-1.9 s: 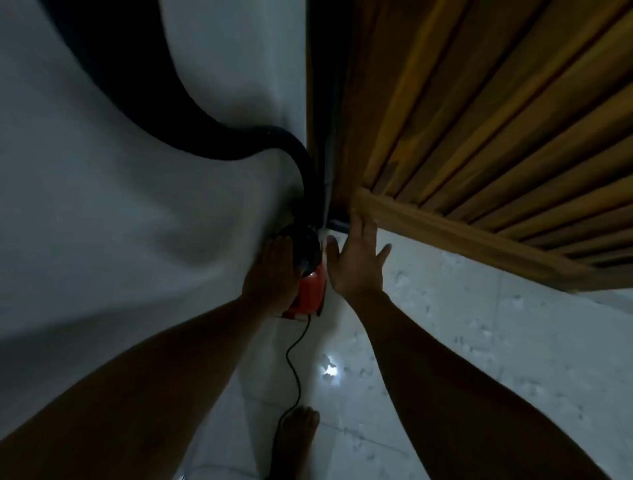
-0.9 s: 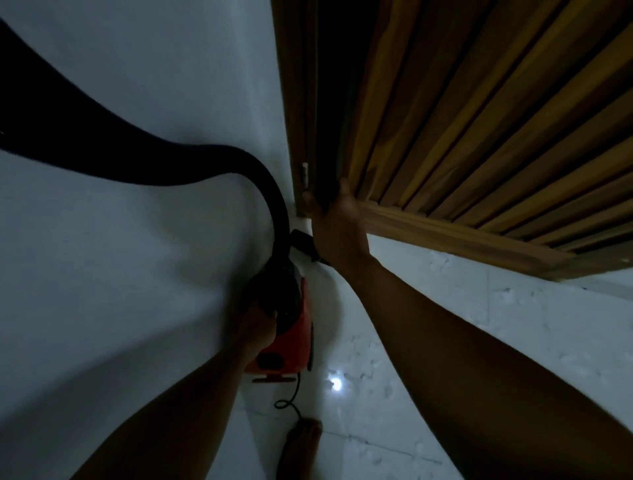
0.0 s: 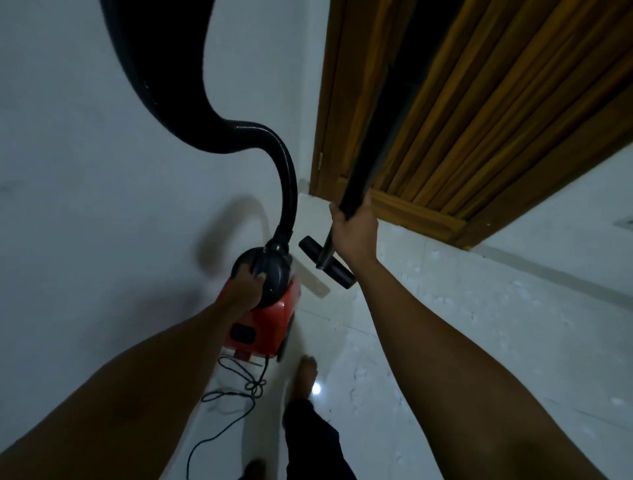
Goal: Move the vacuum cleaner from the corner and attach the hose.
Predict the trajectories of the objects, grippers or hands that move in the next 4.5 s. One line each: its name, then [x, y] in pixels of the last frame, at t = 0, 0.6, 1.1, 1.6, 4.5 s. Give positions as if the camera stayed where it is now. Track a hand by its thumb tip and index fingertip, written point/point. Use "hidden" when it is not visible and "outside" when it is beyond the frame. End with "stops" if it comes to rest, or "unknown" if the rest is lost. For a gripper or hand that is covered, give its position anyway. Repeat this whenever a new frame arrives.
red and black canister vacuum cleaner: [261, 305] outside outside outside outside
black vacuum wand with hose and floor nozzle: [362, 178] outside outside hidden outside
left hand: [263, 274]/[253, 264] outside/[227, 468] outside outside outside
right hand: [334, 205]/[354, 187] outside/[379, 448] outside outside outside

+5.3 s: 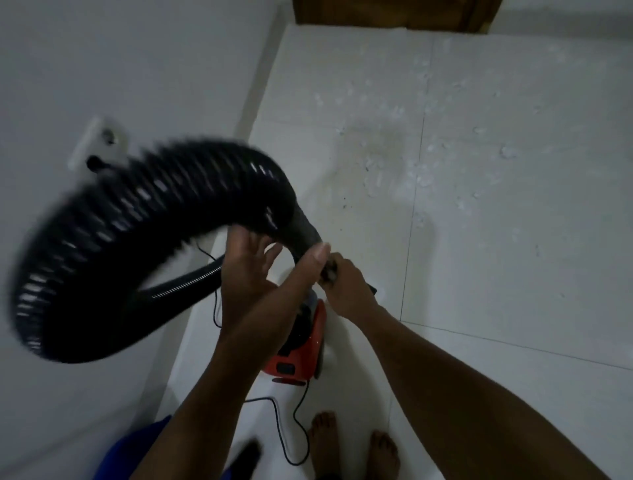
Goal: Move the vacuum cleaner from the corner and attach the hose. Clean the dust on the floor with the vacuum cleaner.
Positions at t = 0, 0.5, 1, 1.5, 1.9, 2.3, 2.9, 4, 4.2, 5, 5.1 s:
black vacuum wand with hose and floor nozzle: [315, 249] [304, 320] [274, 381] [227, 369] [247, 341] [280, 297] [314, 247] [318, 129] [305, 98] [305, 10] [311, 0]
left hand: [327, 250]/[295, 193] [272, 329]/[256, 296] outside outside/[181, 477] outside/[196, 451] [250, 451]/[244, 392] [315, 372]/[294, 325] [319, 191]/[307, 170] [301, 154]/[294, 136] [292, 33]/[286, 30] [296, 23]/[291, 23]
right hand: [317, 273]/[320, 267] [296, 277]/[275, 294] [249, 373]/[252, 358] [222, 382]/[205, 403] [245, 370]/[257, 347] [251, 348]/[286, 316] [303, 291]/[330, 268] [312, 177]/[329, 158] [302, 146]/[319, 130] [299, 55]/[318, 48] [303, 45]/[322, 38]

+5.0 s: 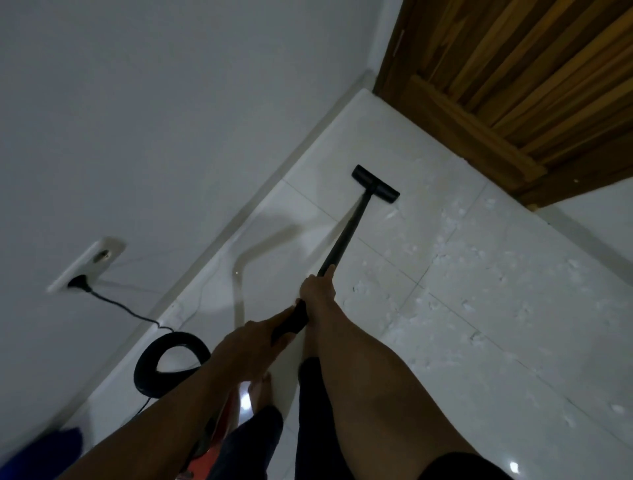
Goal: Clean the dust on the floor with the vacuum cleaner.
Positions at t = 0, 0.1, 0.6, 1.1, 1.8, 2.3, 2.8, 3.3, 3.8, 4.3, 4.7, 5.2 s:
black vacuum wand with hose and floor nozzle: [334, 255] [346, 242] [380, 212] [401, 199] [418, 196] [434, 185] [433, 183] [417, 206] [337, 312] [277, 473] outside outside
left hand: [293, 327]/[296, 298] [305, 311]/[307, 284] [336, 272]/[339, 249] [353, 251]/[357, 231] [378, 244]/[376, 227] [395, 236]/[395, 213] [391, 232]/[392, 210] [368, 261]/[372, 237] [262, 413]/[276, 371] outside outside outside
right hand: [311, 279]/[336, 266] [321, 266]/[346, 254] [354, 239]/[368, 228] [373, 221]/[395, 216] [391, 216]/[411, 211] [409, 208]/[428, 199] [408, 206]/[427, 197] [391, 227]/[413, 220] [309, 329]/[340, 308] outside/[288, 444] outside outside

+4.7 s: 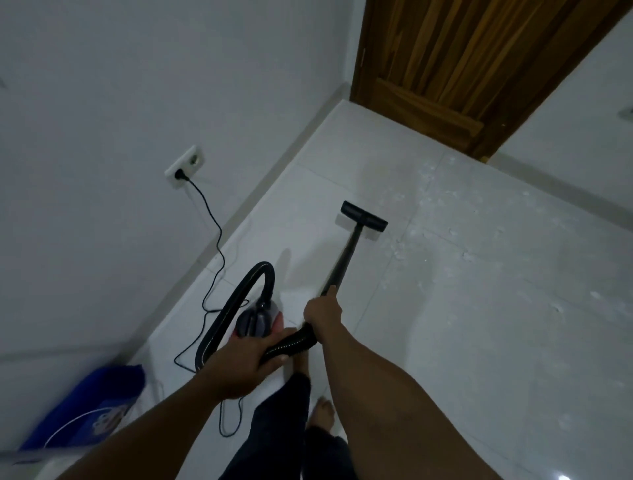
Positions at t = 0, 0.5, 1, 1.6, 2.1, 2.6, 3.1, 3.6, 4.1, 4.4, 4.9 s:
black vacuum wand with hose and floor nozzle: [336, 275] [313, 347] [280, 379] [313, 325] [352, 263] [366, 225] [368, 175] [379, 144] [386, 134] [387, 133] [382, 126]
left hand: [288, 352]/[297, 316] [252, 448]/[263, 404] [223, 466]/[238, 422] [269, 397]/[279, 365] [324, 322]/[330, 298] [340, 271]/[343, 253] [339, 197]/[344, 185] [351, 160]/[356, 148] [350, 136]/[352, 137] [345, 136]/[350, 129] [357, 136]/[357, 132]
right hand: [318, 305]/[329, 289] [282, 365]/[313, 350] [261, 394]/[290, 376] [300, 349]/[317, 329] [337, 293]/[352, 278] [350, 254]/[364, 243] [353, 197]/[367, 195] [363, 169]/[376, 166] [365, 158]/[378, 161] [362, 152]/[373, 158] [367, 148]/[379, 148]

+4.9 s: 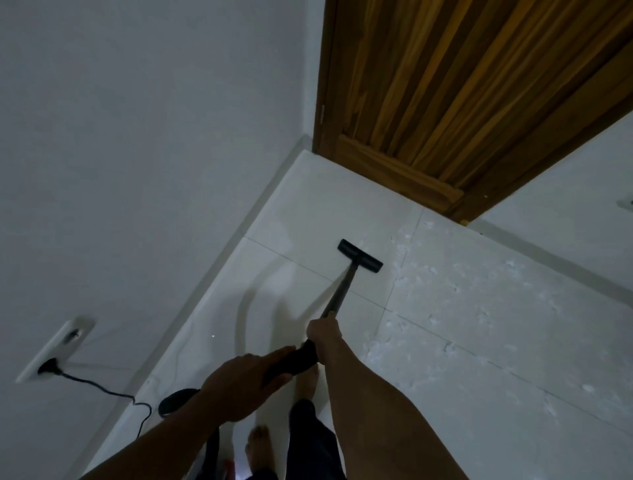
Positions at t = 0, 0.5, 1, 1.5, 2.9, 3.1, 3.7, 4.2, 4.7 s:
black vacuum wand with hose and floor nozzle: [334, 304] [355, 250] [357, 257] [337, 345] outside outside outside outside outside
left hand: [290, 368]/[295, 337] [320, 303]/[324, 282] [320, 317]/[324, 295] [280, 452]/[291, 404] outside outside outside outside outside
right hand: [316, 326]/[335, 309] [338, 279]/[353, 262] [340, 288]/[356, 270] [315, 373]/[340, 347] outside outside outside outside outside

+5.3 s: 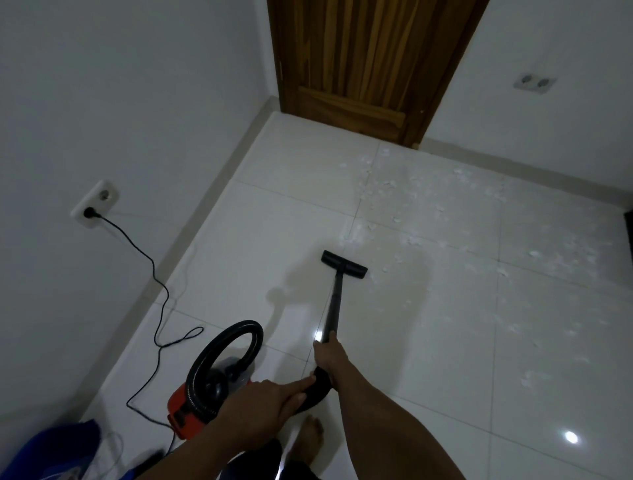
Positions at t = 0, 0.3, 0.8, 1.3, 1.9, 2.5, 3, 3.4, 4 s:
black vacuum wand with hose and floor nozzle: [332, 319] [333, 298] [325, 253] [341, 229] [363, 185] [371, 156] [355, 126] [339, 124] [356, 99]
left hand: [304, 394]/[321, 369] [306, 360]/[325, 339] [294, 288]/[309, 281] [304, 256]/[318, 255] [344, 203]/[353, 204] [358, 179]/[366, 174] [338, 128]/[343, 132] unknown
right hand: [315, 340]/[334, 329] [321, 326]/[336, 310] [314, 281]/[332, 268] [328, 258]/[345, 249] [352, 215]/[361, 207] [363, 184]/[369, 176] [345, 157]/[354, 152] [328, 135]/[338, 133] [346, 120]/[356, 119]

